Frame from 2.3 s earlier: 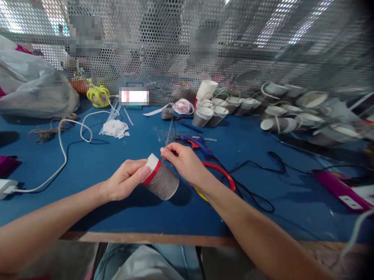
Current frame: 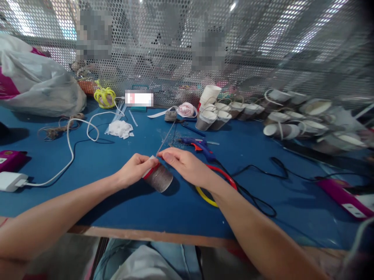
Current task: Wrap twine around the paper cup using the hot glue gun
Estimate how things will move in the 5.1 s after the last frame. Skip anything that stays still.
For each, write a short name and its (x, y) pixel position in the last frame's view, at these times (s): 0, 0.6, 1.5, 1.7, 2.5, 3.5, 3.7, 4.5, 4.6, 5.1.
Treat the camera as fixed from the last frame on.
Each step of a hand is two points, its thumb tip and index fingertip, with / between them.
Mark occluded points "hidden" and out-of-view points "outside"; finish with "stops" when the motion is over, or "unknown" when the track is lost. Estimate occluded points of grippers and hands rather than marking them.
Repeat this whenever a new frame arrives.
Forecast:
twine-wrapped paper cup with red band: (158, 176) (155, 169) (157, 166) (157, 166) (155, 166) (154, 166) (156, 167) stops
blue hot glue gun: (199, 145) (198, 142) (195, 161) (195, 163) (191, 173) (190, 173) (193, 167) (195, 162) stops
left hand: (160, 158)/(152, 174) (154, 156)/(153, 169) (153, 154)/(153, 168) (153, 153)/(153, 169) (154, 152)/(157, 166) (153, 153)/(155, 167) (153, 154)/(150, 169) (153, 156)/(146, 171) stops
right hand: (164, 152)/(161, 160) (201, 151)/(201, 149) (186, 171)/(202, 187) (185, 174)/(199, 190) (182, 178)/(186, 183) (182, 180)/(189, 185) (185, 176)/(196, 185) (186, 172)/(205, 188) stops

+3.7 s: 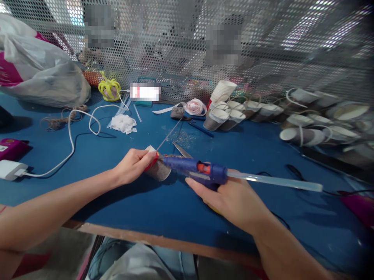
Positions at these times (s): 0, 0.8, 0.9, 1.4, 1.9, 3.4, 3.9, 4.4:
blue hot glue gun: (200, 171) (202, 166) (200, 164) (202, 166) (202, 166) (201, 164) (200, 172) (195, 181)
right hand: (188, 179)/(201, 191) (190, 176)/(210, 195) (189, 175)/(210, 195) (189, 176)/(210, 197) (191, 176)/(210, 194) (190, 173)/(207, 193) (189, 179)/(191, 182) (185, 188)/(190, 193)

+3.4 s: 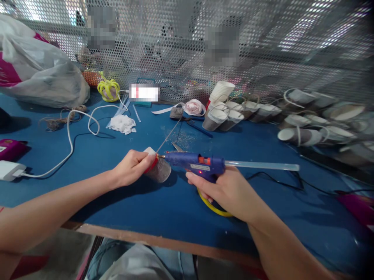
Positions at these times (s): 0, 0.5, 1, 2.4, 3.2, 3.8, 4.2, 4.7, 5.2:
twine-wrapped paper cup with red band: (158, 167) (157, 167) (155, 165) (157, 167) (156, 162) (167, 171) (166, 170) (164, 172) (164, 173)
blue hot glue gun: (199, 164) (198, 172) (193, 181) (194, 160) (204, 135) (221, 149) stops
left hand: (154, 155)/(146, 170) (154, 153)/(147, 169) (154, 153)/(152, 169) (154, 154)/(147, 170) (152, 151)/(145, 166) (166, 161)/(152, 174) (164, 152)/(163, 168) stops
right hand: (188, 173)/(206, 193) (188, 179)/(189, 182) (183, 188)/(188, 193) (185, 171)/(201, 189) (201, 138)/(200, 145) (164, 140)/(161, 145) (180, 136)/(179, 143) (182, 134)/(181, 143) (183, 134)/(182, 145)

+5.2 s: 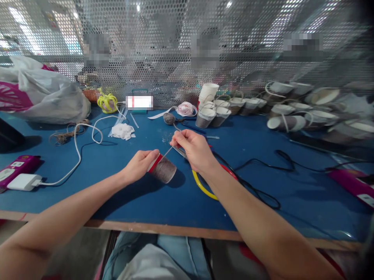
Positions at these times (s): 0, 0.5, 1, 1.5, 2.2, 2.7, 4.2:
left hand: (160, 149)/(161, 164) (160, 153)/(159, 169) (157, 155)/(150, 173) (158, 159)/(149, 176) (169, 166)/(165, 165) (164, 164)/(164, 165) (160, 149)/(162, 166)
right hand: (174, 132)/(175, 141) (171, 135)/(172, 144) (167, 140)/(168, 149) (162, 146)/(166, 156) (167, 143)/(169, 151) (164, 145)/(166, 151) (199, 136)/(204, 139)

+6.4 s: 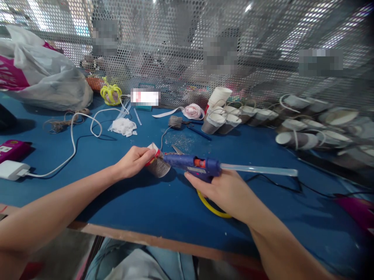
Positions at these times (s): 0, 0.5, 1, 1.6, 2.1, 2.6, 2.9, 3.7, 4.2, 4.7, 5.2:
right hand: (190, 172)/(185, 175) (190, 175)/(184, 177) (190, 169)/(197, 179) (189, 168)/(205, 182) (190, 169)/(203, 180) (190, 171)/(206, 185) (191, 170)/(203, 185) (193, 170)/(196, 180) (194, 171)/(189, 176) (195, 171)/(191, 176) (191, 169)/(207, 184)

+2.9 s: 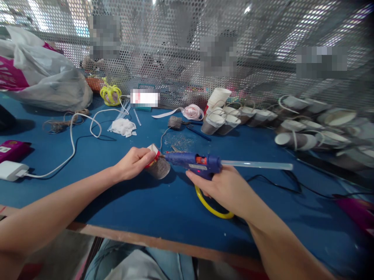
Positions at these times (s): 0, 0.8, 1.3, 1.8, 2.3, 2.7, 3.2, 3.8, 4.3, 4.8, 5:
right hand: (190, 171)/(202, 185) (192, 171)/(195, 181) (193, 172)/(188, 177) (194, 171)/(190, 177) (190, 169)/(207, 185) (189, 168)/(207, 184) (189, 169)/(209, 184) (191, 169)/(209, 185) (190, 171)/(210, 186) (191, 176)/(192, 184) (191, 171)/(204, 184)

